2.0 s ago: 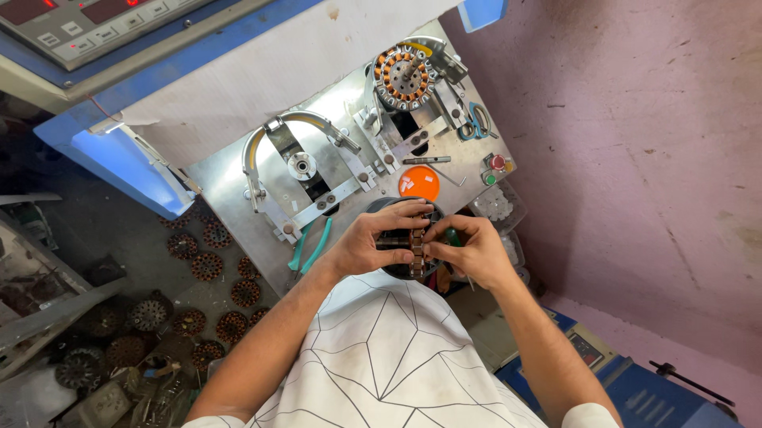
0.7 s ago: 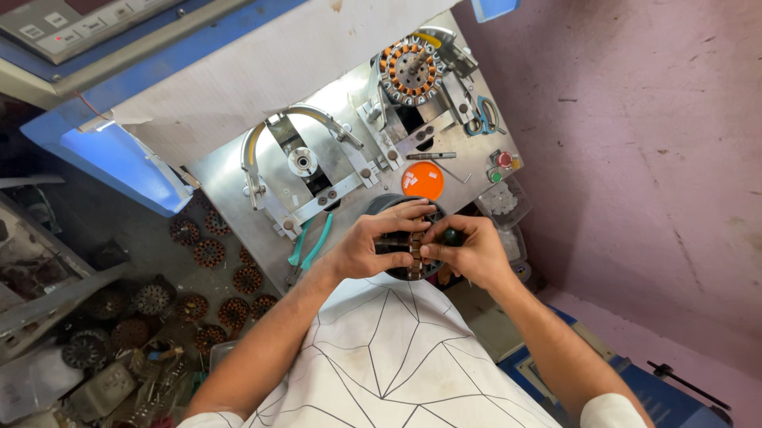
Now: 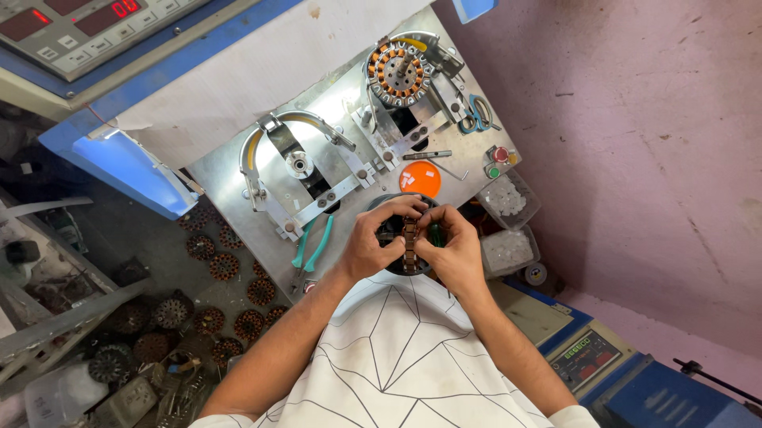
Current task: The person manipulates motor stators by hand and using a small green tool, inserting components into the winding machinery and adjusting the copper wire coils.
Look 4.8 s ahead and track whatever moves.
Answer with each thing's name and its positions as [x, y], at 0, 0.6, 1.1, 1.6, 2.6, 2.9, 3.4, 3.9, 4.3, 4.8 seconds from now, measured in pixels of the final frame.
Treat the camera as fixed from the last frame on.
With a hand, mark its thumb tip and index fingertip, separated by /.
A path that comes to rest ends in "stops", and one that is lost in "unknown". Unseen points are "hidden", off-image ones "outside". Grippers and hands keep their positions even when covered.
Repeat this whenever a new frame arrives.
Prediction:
green-handled screwdriver: [436, 235] [487, 240] [451, 280] [436, 275] [447, 266] [450, 237] [466, 206] [452, 208] [451, 198] [470, 168]
left hand: [401, 238]/[414, 215] [425, 260]/[417, 195] [404, 240]/[423, 210] [409, 237]/[419, 218] [407, 238]/[418, 218] [404, 238]/[416, 216] [405, 234]/[416, 216] [407, 231]/[415, 213] [408, 231]/[417, 213] [423, 262]/[426, 192]
right hand: [419, 241]/[423, 224] [462, 238]/[509, 219] [431, 260]/[470, 281] [421, 260]/[444, 279] [432, 246]/[467, 269] [429, 233]/[448, 228] [438, 215]/[476, 189] [429, 218]/[458, 189] [430, 215]/[456, 184] [462, 160]/[460, 153]

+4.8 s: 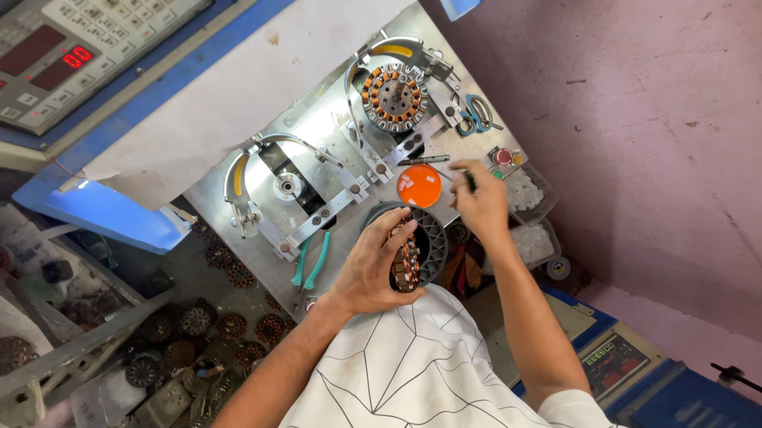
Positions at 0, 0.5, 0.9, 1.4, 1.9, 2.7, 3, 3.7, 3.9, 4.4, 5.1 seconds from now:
copper-wound stator with steel shaft: [406, 262] [398, 262] [409, 253] [393, 244] [393, 244] [393, 244] [399, 261] [420, 267] stops
green-handled screwdriver: [469, 182] [480, 212] [489, 266] [502, 303] [489, 301] [448, 311] [433, 305] [419, 295] [417, 292] [445, 268] [434, 252]
small white insulation piece: hidden hidden [449, 252] [462, 282] [442, 288] [410, 297] [396, 276] [396, 268] [397, 268] [404, 272] hidden
left hand: [420, 291]/[413, 223] [422, 306]/[415, 228] [442, 264]/[438, 246] [457, 287]/[452, 278] [454, 288]/[458, 287] [407, 290]/[405, 283] [372, 278]/[388, 239] [384, 276]/[397, 252] [387, 270]/[396, 252] [383, 275]/[395, 249] [381, 288]/[395, 251]
right hand: [459, 174]/[457, 167] [435, 182]/[438, 180] [462, 254]/[461, 247] [469, 285]/[474, 278] [469, 290]/[468, 285] [419, 292]/[424, 286] [403, 282]/[408, 274] [400, 275]/[403, 269] [399, 279]/[400, 268] [410, 278]/[411, 266] [405, 271]/[408, 264]

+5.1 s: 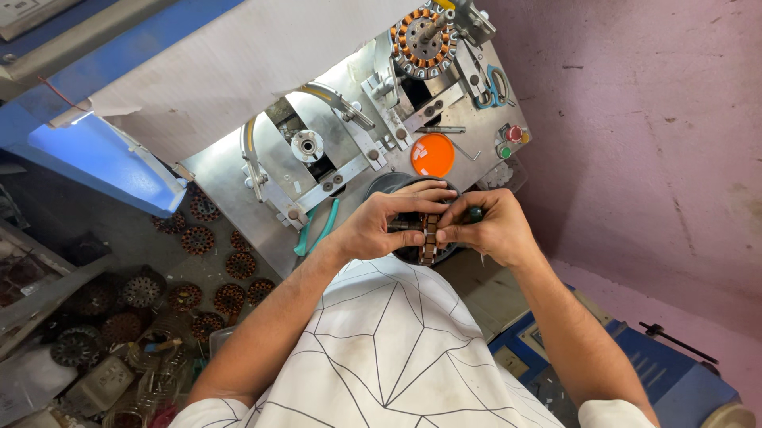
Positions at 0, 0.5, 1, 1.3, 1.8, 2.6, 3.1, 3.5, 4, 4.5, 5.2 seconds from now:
copper-wound stator with steel shaft: [429, 234] [425, 230] [435, 227] [439, 229] [440, 232] [428, 236] [428, 236] [429, 235] [435, 224] [430, 224] [429, 216]
green-handled screwdriver: [474, 215] [480, 226] [504, 227] [482, 231] [513, 241] [497, 262] [518, 243] [506, 194] [563, 199] [561, 236] [558, 290]
left hand: [427, 248]/[445, 211] [412, 228]/[445, 208] [448, 279]/[453, 179] [448, 274]/[453, 181] [443, 267]/[454, 190] [428, 235]/[445, 214] [431, 225]/[451, 207] [432, 225]/[447, 208] [448, 248]/[456, 187] [456, 264]/[456, 185] [522, 264]/[515, 254]
right hand: [440, 232]/[444, 226] [464, 226]/[476, 200] [467, 229]/[530, 202] [452, 233]/[493, 203] [481, 234]/[537, 226] [475, 249]/[520, 271] [493, 234]/[543, 239] [478, 208]/[518, 178] [539, 196]/[573, 185] [426, 155]/[432, 151] [523, 271]/[540, 268]

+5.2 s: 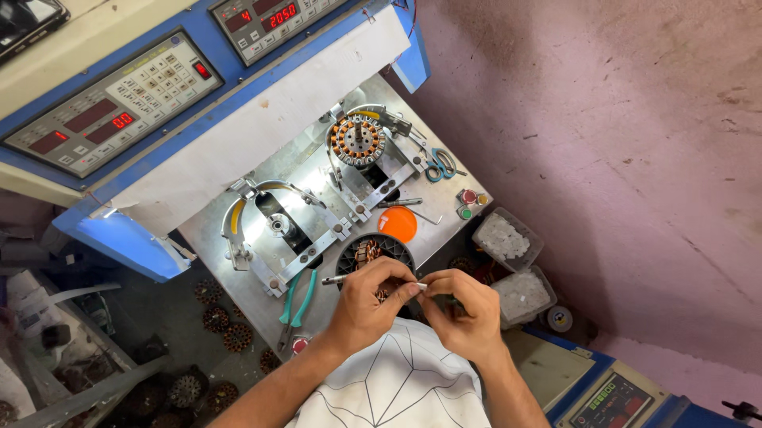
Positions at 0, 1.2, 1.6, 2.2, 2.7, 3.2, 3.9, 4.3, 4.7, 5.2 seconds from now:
copper-wound stator with steel shaft: [370, 264] [370, 264] [368, 283] [373, 281] [379, 286] [381, 288] [381, 288] [377, 283] [371, 270] [371, 275]
green-handled screwdriver: [456, 309] [382, 319] [391, 304] [384, 302] [394, 271] [405, 264] [404, 263] [403, 269] [432, 272] [405, 303]
small white insulation piece: [421, 287] hidden [362, 281] [364, 278] [371, 282] [378, 285] hidden hidden hidden hidden
left hand: [415, 287]/[410, 280] [350, 298]/[347, 291] [348, 288]/[360, 258] [354, 285]/[362, 262] [359, 283]/[365, 263] [357, 299]/[365, 261] [354, 300]/[363, 264] [358, 293]/[366, 263] [375, 310]/[361, 234] [363, 292]/[370, 249]
right hand: [426, 296]/[432, 289] [362, 300]/[363, 292] [369, 287]/[371, 280] [368, 286]/[368, 278] [377, 286]/[380, 281] [383, 284]/[383, 277] [383, 285]/[385, 276] [376, 284]/[382, 273] [432, 271]/[446, 250] [384, 294]/[416, 294]

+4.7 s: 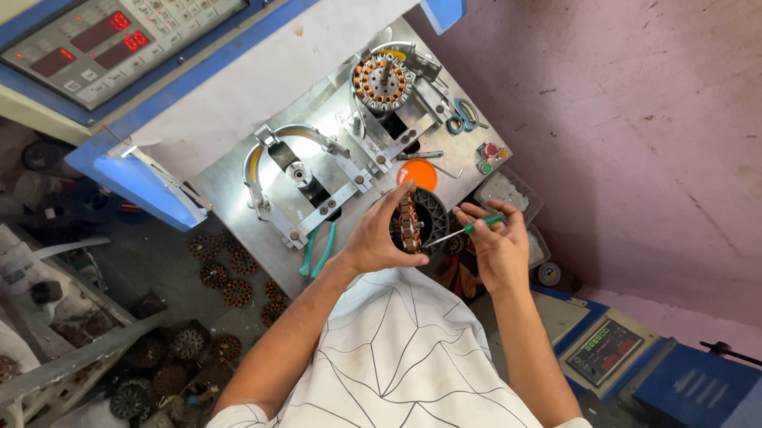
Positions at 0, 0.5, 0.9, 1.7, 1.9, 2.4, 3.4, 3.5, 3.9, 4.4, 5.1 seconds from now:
copper-wound stator with steel shaft: [408, 224] [410, 228] [411, 238] [414, 242] [413, 244] [400, 236] [397, 241] [400, 243] [396, 232] stops
green-handled screwdriver: [476, 226] [467, 250] [445, 274] [465, 207] [446, 194] [474, 184] [471, 216] [474, 222] [494, 269] [484, 272] [446, 254]
small white insulation piece: hidden hidden hidden hidden hidden hidden hidden hidden [483, 250] [454, 258] [411, 238]
left hand: [422, 261]/[408, 184] [412, 242]/[421, 199] [405, 238]/[415, 218] [405, 228]/[417, 213] [406, 228]/[415, 213] [389, 214]/[400, 188] [416, 210]/[414, 197] [431, 211]/[429, 198] [488, 259]/[488, 251] [449, 263]/[446, 255] [406, 244]/[403, 233]
right hand: [478, 224]/[490, 204] [439, 243]/[485, 241] [427, 254]/[457, 282] [440, 215]/[474, 190] [434, 212]/[452, 183] [464, 179]/[461, 169] [423, 192]/[432, 185] [426, 187]/[434, 182] [478, 246]/[472, 249] [458, 261]/[462, 257] [414, 245]/[417, 233]

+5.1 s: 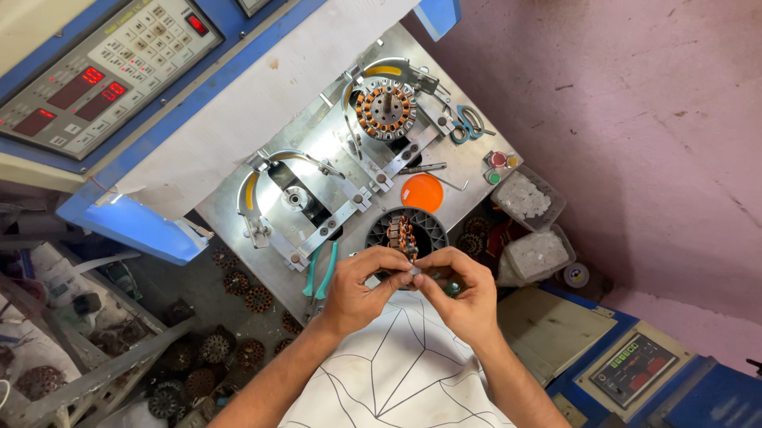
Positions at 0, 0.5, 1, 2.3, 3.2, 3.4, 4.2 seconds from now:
copper-wound stator with steel shaft: [401, 241] [401, 241] [402, 255] [415, 252] [415, 252] [415, 252] [409, 268]
green-handled screwdriver: [452, 288] [445, 276] [458, 278] hidden hidden hidden [502, 257]
copper-wound stator with white insulators: [386, 109] [386, 109] [386, 109] [375, 96] [380, 105] stops
small white insulation piece: [414, 271] [404, 254] [418, 258] hidden hidden hidden [459, 240]
left hand: [409, 278]/[406, 268] [397, 264]/[389, 244] [387, 258]/[400, 229] [333, 79]/[329, 91] [353, 74]/[336, 84] [372, 110]/[332, 99] [425, 305]/[411, 231]
right hand: [419, 277]/[421, 265] [410, 261]/[413, 250] [426, 265]/[432, 256] [365, 123]/[411, 70] [501, 173]/[512, 153] [499, 169]/[518, 161] [466, 248]/[468, 235]

